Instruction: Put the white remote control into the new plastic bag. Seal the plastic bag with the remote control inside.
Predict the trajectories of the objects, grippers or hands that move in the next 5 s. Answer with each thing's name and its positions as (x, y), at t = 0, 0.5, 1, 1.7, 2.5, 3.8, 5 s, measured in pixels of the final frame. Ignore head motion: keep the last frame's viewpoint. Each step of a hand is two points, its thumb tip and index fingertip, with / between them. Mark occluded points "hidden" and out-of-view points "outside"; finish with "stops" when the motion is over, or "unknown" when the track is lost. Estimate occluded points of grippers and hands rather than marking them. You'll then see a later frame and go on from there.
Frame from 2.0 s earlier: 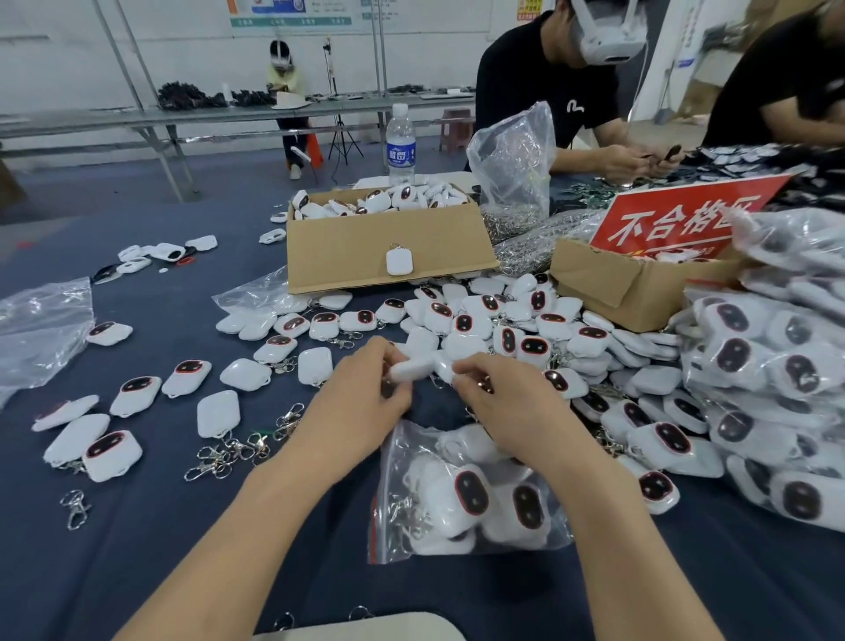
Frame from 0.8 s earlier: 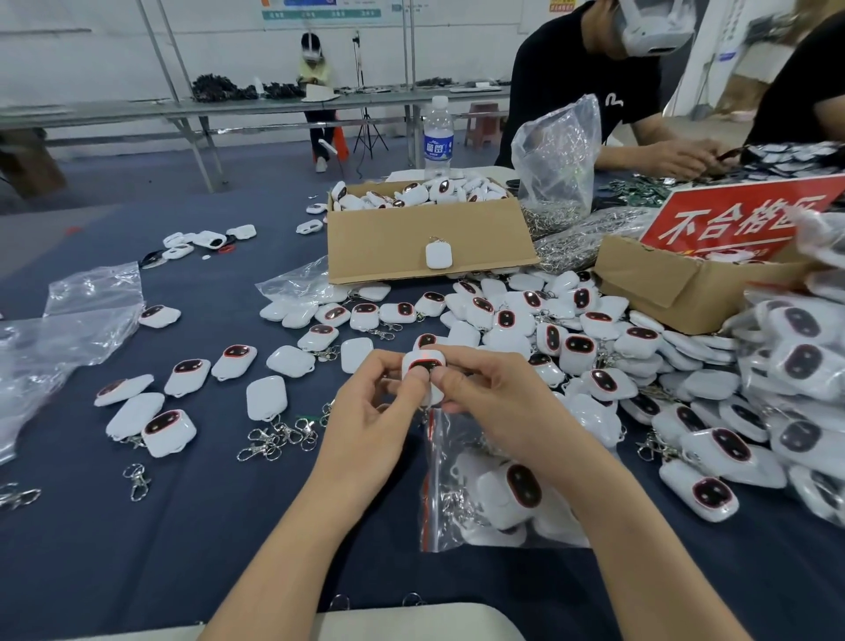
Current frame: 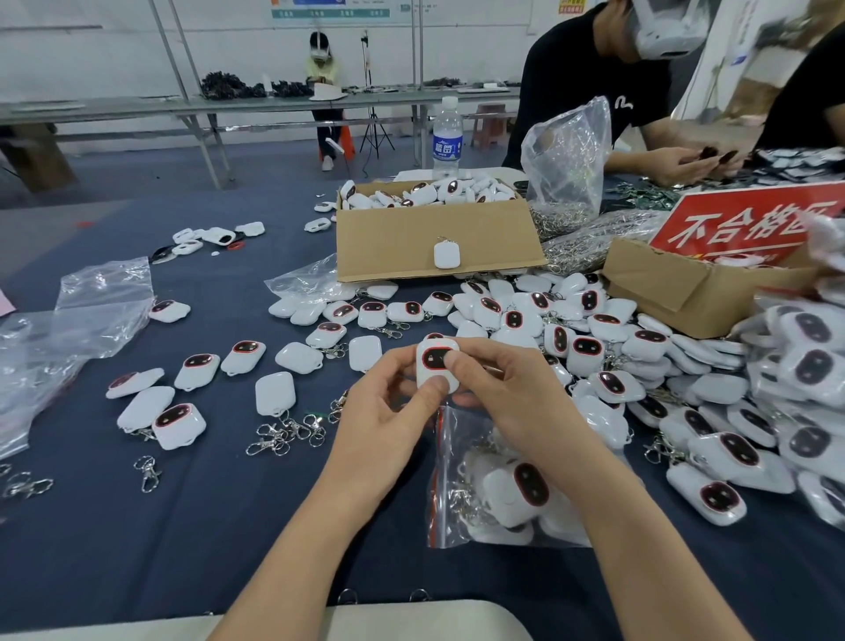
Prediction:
white remote control: (437, 363) (436, 365) (429, 377) (444, 455) hidden hidden hidden
zip bag full of remotes: (507, 485) (507, 485) (507, 485) (515, 485) (569, 396) outside outside
left hand: (444, 377)/(445, 353) (444, 377)/(444, 350) (435, 388)/(436, 367) (433, 450)/(441, 444) (451, 323)/(487, 354) (549, 548)/(510, 487) (345, 611)/(337, 559)
right hand: (443, 353)/(426, 350) (441, 369)/(425, 344) (438, 386)/(426, 360) (447, 404)/(443, 428) (652, 227)/(640, 247) (561, 586)/(530, 595) (554, 487)/(541, 514)

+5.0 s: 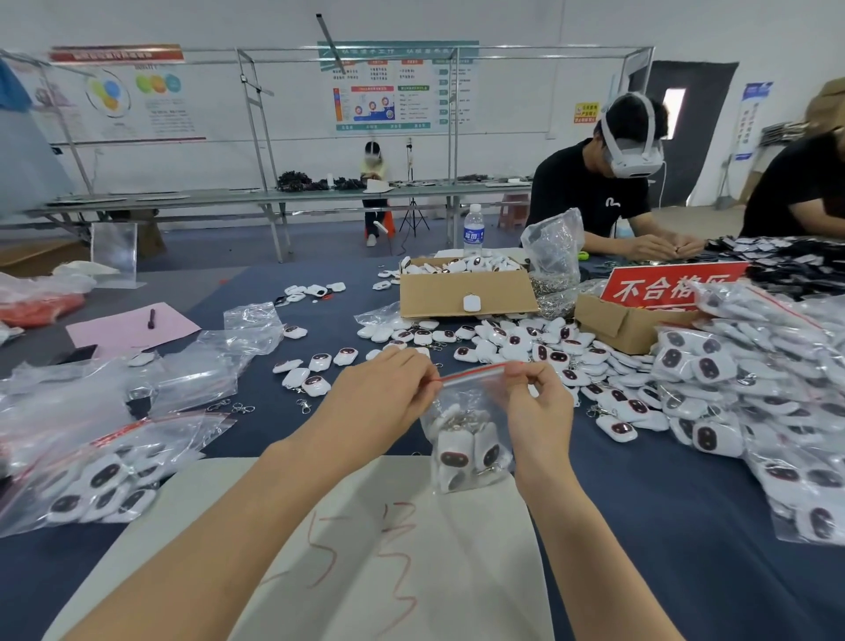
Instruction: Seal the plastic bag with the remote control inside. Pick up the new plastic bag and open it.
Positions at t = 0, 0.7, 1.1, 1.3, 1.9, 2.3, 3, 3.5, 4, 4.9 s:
zip bag full of remotes: (469, 431) (464, 430) (474, 429) (480, 422) (667, 341) outside hidden hidden hidden hidden
clear zip bag with red strip: hidden hidden hidden hidden hidden hidden hidden (202, 362) (212, 358) (512, 425)
left hand: (437, 375)/(430, 377) (418, 373)/(415, 388) (437, 379)/(446, 384) (432, 371)/(444, 374) (646, 260)/(666, 266) (612, 297)/(624, 292) (403, 369)/(415, 362) (258, 350)/(242, 341) (264, 337)/(263, 347) (487, 426)/(488, 410)
right hand: (509, 372)/(500, 370) (482, 368)/(482, 367) (487, 371)/(484, 375) (508, 364)/(490, 368) (640, 372)/(622, 363) outside/(819, 253) (416, 358)/(403, 351) (389, 362)/(389, 367) (396, 361)/(388, 366) (531, 362)/(520, 354)

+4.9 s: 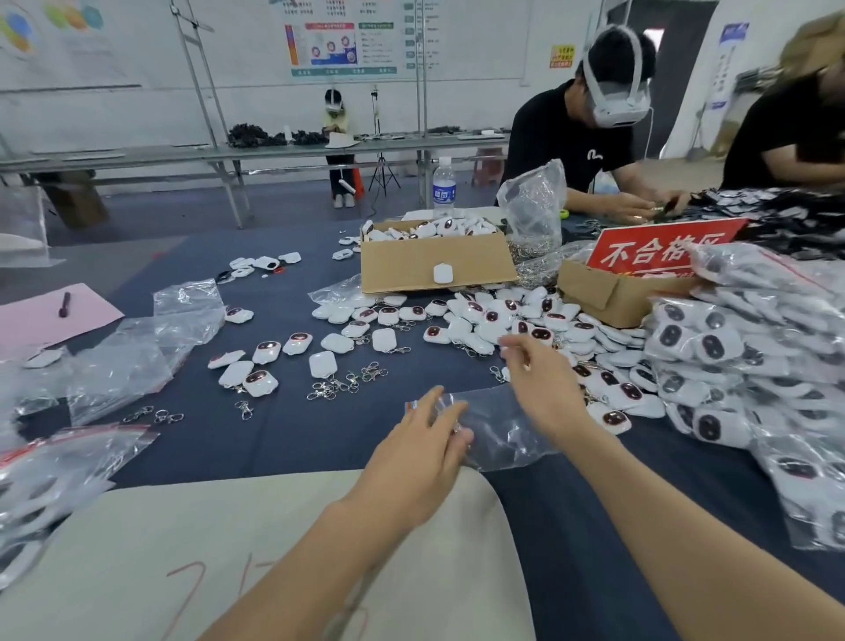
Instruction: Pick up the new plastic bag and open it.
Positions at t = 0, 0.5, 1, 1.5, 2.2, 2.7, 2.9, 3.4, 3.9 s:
clear zip bag with red strip: (491, 427) (448, 427) (454, 421) (460, 415) (469, 408) (465, 410) (463, 428) (448, 401) (464, 421)
left hand: (461, 429)/(463, 406) (418, 417)/(420, 406) (369, 353)/(365, 339) (387, 368)/(396, 378) (423, 399)/(410, 416) (413, 422)/(410, 421) (429, 440)/(416, 428) (404, 423)/(395, 413) (385, 380)/(405, 381)
right hand: (513, 347)/(499, 337) (464, 386)/(452, 381) (444, 373)/(432, 363) (429, 399)/(423, 386) (423, 386)/(419, 399) (422, 390)/(421, 417) (458, 352)/(455, 377) (474, 338)/(483, 331) (436, 314)/(422, 328)

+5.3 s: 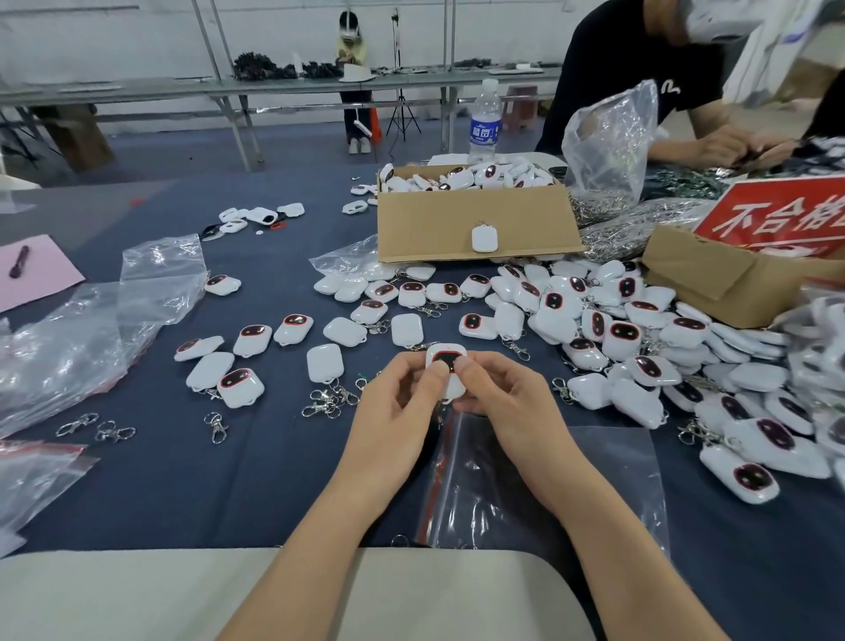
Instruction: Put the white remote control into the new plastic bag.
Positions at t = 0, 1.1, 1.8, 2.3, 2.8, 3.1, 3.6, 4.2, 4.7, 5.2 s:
clear zip bag with red strip: (541, 489) (541, 489) (541, 489) (557, 490) (563, 494) (578, 494) (581, 490) (567, 497) stops
white remote control: (446, 369) (447, 371) (440, 386) (412, 435) (479, 453) (499, 459) (537, 471) stops
white remote control: (407, 330) (407, 330) (407, 330) (407, 330) (407, 330) (407, 330) (407, 330) (452, 330) (448, 368) (451, 366)
left hand: (441, 362)/(459, 358) (454, 377)/(470, 352) (449, 385)/(449, 372) (404, 425)/(428, 416) (447, 425)/(470, 410) (466, 422)/(493, 409) (442, 395)/(481, 386) (443, 318)/(462, 332) (438, 367)/(463, 354) (444, 365)/(466, 350)
right hand: (457, 360)/(443, 360) (462, 365)/(451, 361) (457, 389)/(444, 373) (476, 385)/(443, 366) (478, 388)/(441, 370) (476, 374)/(434, 359) (480, 371)/(444, 356) (486, 342)/(475, 334) (459, 363)/(443, 355) (460, 362)/(447, 353)

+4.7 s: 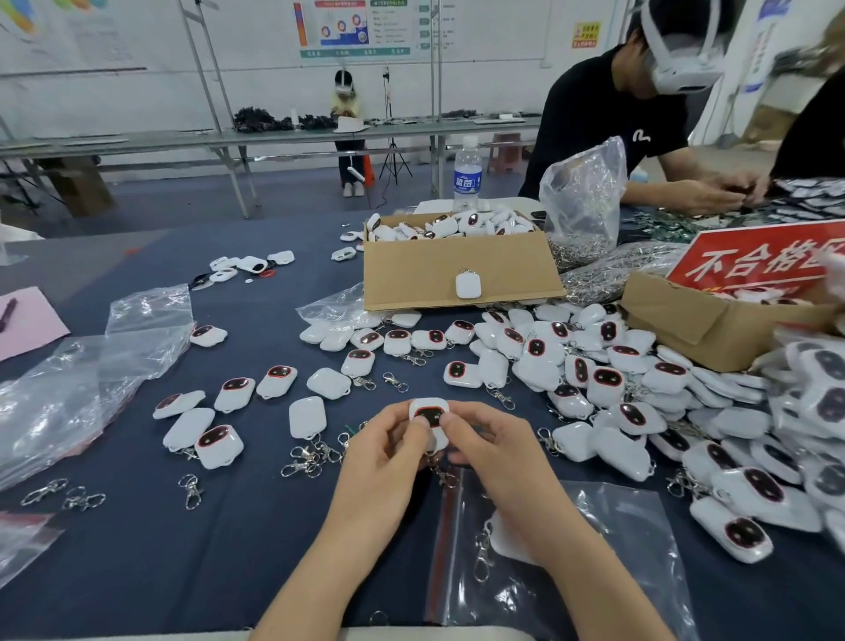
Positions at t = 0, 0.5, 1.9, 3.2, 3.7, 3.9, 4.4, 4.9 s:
white remote control: (512, 538) (512, 538) (512, 538) (512, 538) (512, 538) (512, 538) (552, 556) (548, 560)
white remote control: (429, 422) (432, 420) (437, 419) (411, 472) (452, 505) (480, 492) (543, 531) (511, 524)
left hand: (420, 421)/(444, 407) (425, 418)/(447, 403) (437, 437)/(451, 403) (403, 467)/(421, 455) (431, 499)/(454, 482) (447, 479)/(452, 450) (459, 486)/(508, 476) (459, 360)/(436, 368)
right hand: (441, 416)/(425, 408) (442, 414)/(428, 406) (442, 412)/(434, 409) (484, 382)/(478, 363) (461, 454)/(442, 435) (464, 447)/(445, 426) (454, 442)/(452, 433) (505, 397)/(490, 391)

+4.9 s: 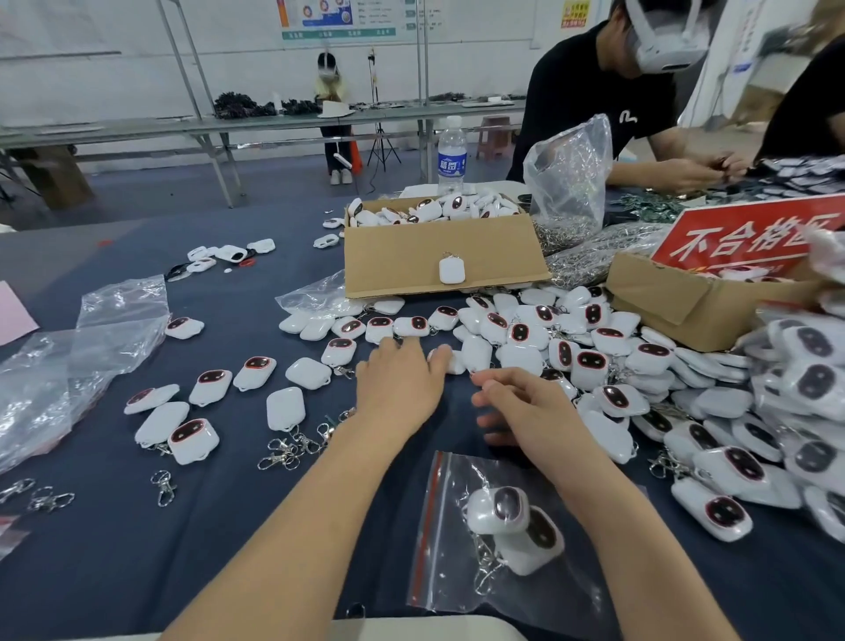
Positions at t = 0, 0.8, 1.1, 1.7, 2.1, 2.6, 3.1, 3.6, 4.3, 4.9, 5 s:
clear zip bag with red strip: (524, 545) (524, 545) (524, 545) (524, 545) (524, 545) (524, 545) (524, 545) (524, 545) (537, 549) (543, 530) (556, 535)
white remote control: (531, 543) (531, 543) (531, 543) (531, 543) (531, 543) (531, 543) (531, 543) (531, 543) (531, 543) (538, 523) (547, 522)
white remote control: (498, 510) (498, 510) (498, 510) (498, 510) (498, 510) (498, 510) (498, 510) (498, 510) (498, 510) (518, 485) (525, 487)
white remote control: (450, 362) (431, 406) (432, 406) (443, 404) (442, 405) (440, 413) (442, 399) (447, 402) (393, 462) (470, 501) (483, 520)
left hand: (441, 347)/(419, 355) (424, 395)/(440, 385) (427, 395)/(443, 388) (442, 409)/(450, 380) (443, 414)/(454, 387) (438, 416)/(446, 403) (419, 398)/(434, 379) (423, 381)/(450, 433) (382, 478)/(405, 436) (465, 440)/(462, 477) (478, 432)/(475, 484)
right hand: (487, 383)/(471, 377) (444, 394)/(434, 380) (445, 396)/(435, 381) (450, 389)/(442, 396) (447, 409)/(440, 392) (438, 424)/(441, 401) (443, 416)/(448, 367) (443, 393)/(460, 417) (448, 406)/(445, 420) (472, 404)/(470, 421) (473, 404)/(472, 423)

